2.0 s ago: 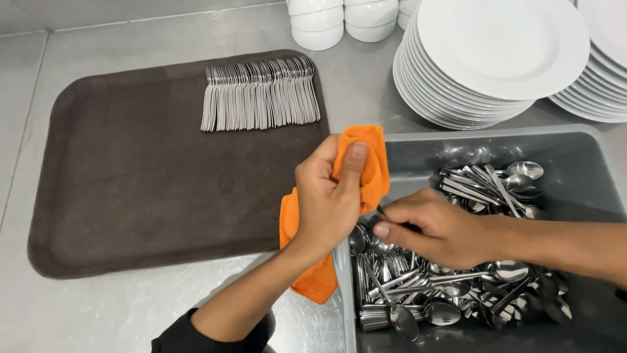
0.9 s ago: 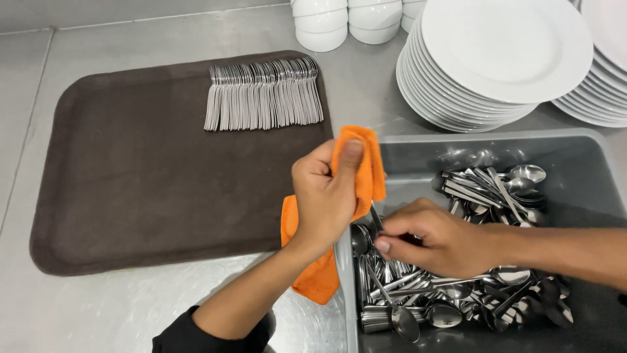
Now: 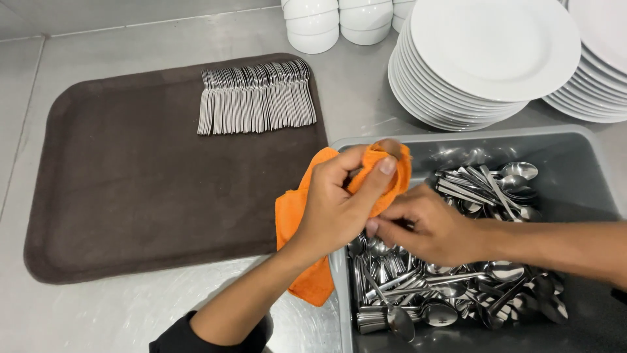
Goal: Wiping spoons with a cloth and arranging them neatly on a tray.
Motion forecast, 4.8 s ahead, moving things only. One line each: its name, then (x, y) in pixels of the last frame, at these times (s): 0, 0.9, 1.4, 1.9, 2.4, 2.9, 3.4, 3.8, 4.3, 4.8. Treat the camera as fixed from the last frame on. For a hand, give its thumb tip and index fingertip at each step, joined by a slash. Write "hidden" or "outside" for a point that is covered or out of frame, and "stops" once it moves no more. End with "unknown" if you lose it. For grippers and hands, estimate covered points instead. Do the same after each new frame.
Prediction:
orange cloth: (328, 208) (331, 208) (328, 207) (327, 206) (325, 207) (324, 208) (317, 211) stops
metal spoon: (380, 201) (387, 177) (393, 150) (378, 175) (378, 178) (379, 170) (414, 137) (429, 137) (430, 134) (435, 110)
left hand: (386, 158)/(384, 181) (396, 166)/(381, 199) (389, 166)/(389, 181) (386, 159)/(366, 189) (388, 161)/(377, 192) (395, 166)/(383, 196) (396, 171)/(375, 197) (395, 170)/(365, 199) (395, 169)/(357, 197) (410, 190)/(375, 207)
right hand: (367, 227)/(380, 250) (371, 224)/(386, 249) (378, 216)/(381, 236) (370, 226)/(375, 251) (365, 230)/(379, 263) (367, 220)/(389, 254) (413, 152)/(399, 153) (419, 150)/(410, 158) (423, 138)/(413, 146) (427, 111)/(429, 135)

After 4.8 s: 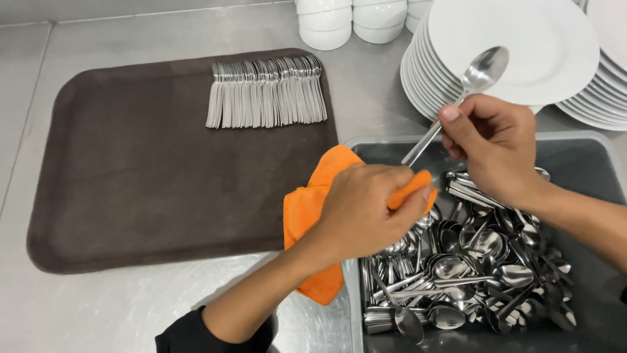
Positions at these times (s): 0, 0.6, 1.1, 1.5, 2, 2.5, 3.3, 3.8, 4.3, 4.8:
metal spoon: (454, 108) (285, 67) (192, 79) (206, 97) stops
left hand: (427, 189)/(389, 205) (428, 222)/(411, 225) (418, 234)/(411, 243) (419, 228)/(408, 244) (416, 229)/(406, 244) (419, 227)/(406, 244) (411, 227)/(405, 244) (416, 230)/(415, 244) (410, 224)/(416, 225) (426, 178)/(397, 193)
right hand: (445, 109)/(445, 134) (271, 60)/(290, 88) (187, 77)/(196, 86) (204, 91)/(214, 101) (194, 85)/(221, 98) (194, 111)/(205, 105) (183, 72)/(185, 81) unknown

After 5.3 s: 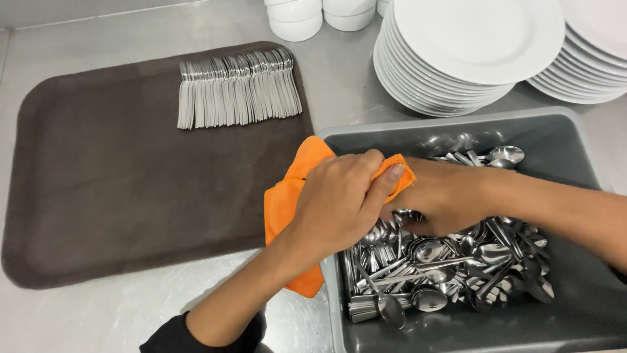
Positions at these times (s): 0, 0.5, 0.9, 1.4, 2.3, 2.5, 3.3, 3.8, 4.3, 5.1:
metal spoon: hidden hidden hidden (414, 209) (370, 190) (364, 188) (367, 180) (363, 185) (370, 168) (352, 192)
left hand: (399, 166)/(372, 191) (399, 167)/(373, 192) (399, 165)/(370, 191) (331, 129)/(323, 170) (368, 144)/(368, 156) (356, 133)/(346, 152) (361, 139)/(343, 126) (355, 139)/(342, 158) (341, 141)/(354, 120) (339, 131)/(352, 158)
right hand: (399, 226)/(392, 219) (405, 234)/(406, 231) (406, 203)/(392, 207) (415, 191)/(417, 205) (396, 202)/(406, 195) (370, 182)/(363, 190) (378, 184)/(378, 208) (365, 191)/(371, 224) (373, 175)/(374, 208) (359, 212)/(369, 239)

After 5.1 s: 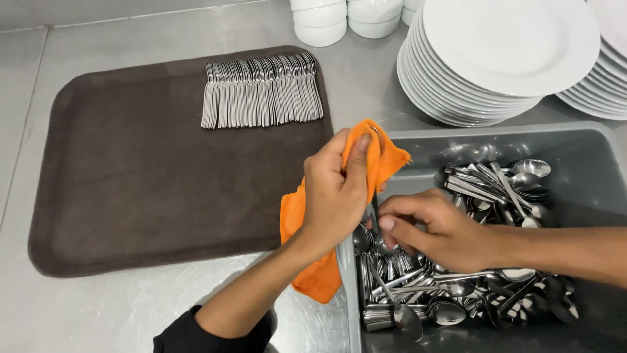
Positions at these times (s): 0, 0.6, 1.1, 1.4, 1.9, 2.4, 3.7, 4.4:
metal spoon: (374, 199) (381, 197) (375, 197) (383, 197) (374, 202) (414, 191) (425, 132) (394, 166)
left hand: (364, 138)/(375, 166) (365, 140)/(373, 166) (360, 137)/(364, 169) (371, 140)/(377, 139) (376, 144)/(381, 151) (420, 179)/(398, 200) (420, 166)/(414, 192) (393, 161)/(389, 181)
right hand: (380, 220)/(388, 248) (387, 229)/(408, 252) (382, 238)/(418, 247) (387, 225)/(421, 240) (375, 242)/(403, 258) (396, 201)/(390, 206) (397, 192)/(416, 227) (381, 205)/(387, 229)

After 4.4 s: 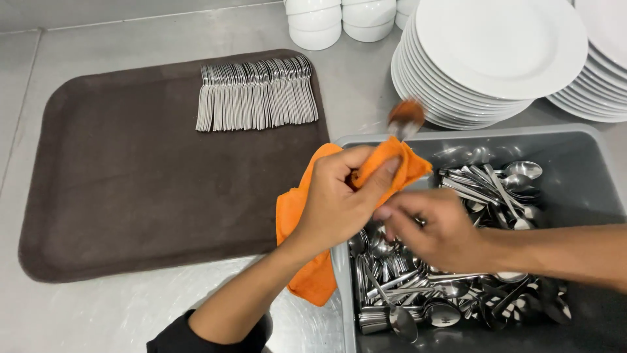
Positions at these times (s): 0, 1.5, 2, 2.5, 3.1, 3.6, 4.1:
orange cloth: (328, 206) (323, 211) (318, 213) (323, 205) (332, 207) (333, 207) (324, 205)
metal spoon: (391, 169) (440, 125) (444, 83) (211, 80) (184, 96) (188, 103) (181, 105)
left hand: (390, 163)/(386, 183) (406, 170)/(380, 193) (413, 193)/(386, 209) (404, 217)/(409, 224) (404, 222)/(405, 237) (408, 223)/(421, 220) (399, 219)/(399, 230)
right hand: (378, 207)/(384, 232) (432, 132)/(427, 166) (440, 80)/(448, 124) (215, 77)/(239, 100) (196, 90)/(213, 100) (190, 91)/(212, 100) (198, 101)/(182, 108)

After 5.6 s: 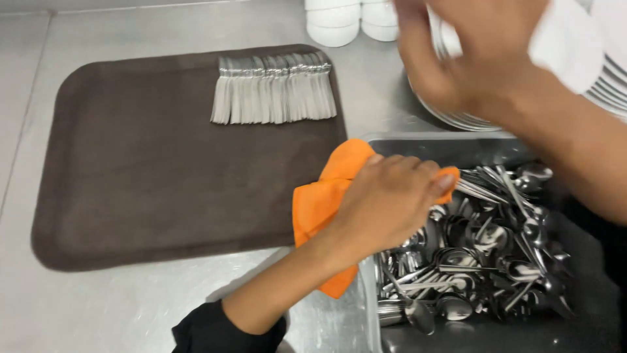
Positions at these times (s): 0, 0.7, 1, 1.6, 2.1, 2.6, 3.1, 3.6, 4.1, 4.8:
orange cloth: (338, 204) (362, 204) (362, 203) (364, 192) (358, 203) (359, 202) (356, 201) (361, 201) (362, 200) (355, 203)
metal spoon: hidden hidden hidden (454, 183) (433, 188) (415, 181) (410, 185) (400, 195) (404, 197) (406, 204)
left hand: (449, 182)/(429, 180) (433, 155)/(410, 189) (435, 157)/(411, 189) (377, 129)/(375, 164) (429, 155)/(440, 145) (404, 132)/(387, 158) (410, 137)/(403, 151) (410, 139)/(409, 172) (413, 139)/(421, 162) (423, 153)/(409, 181)

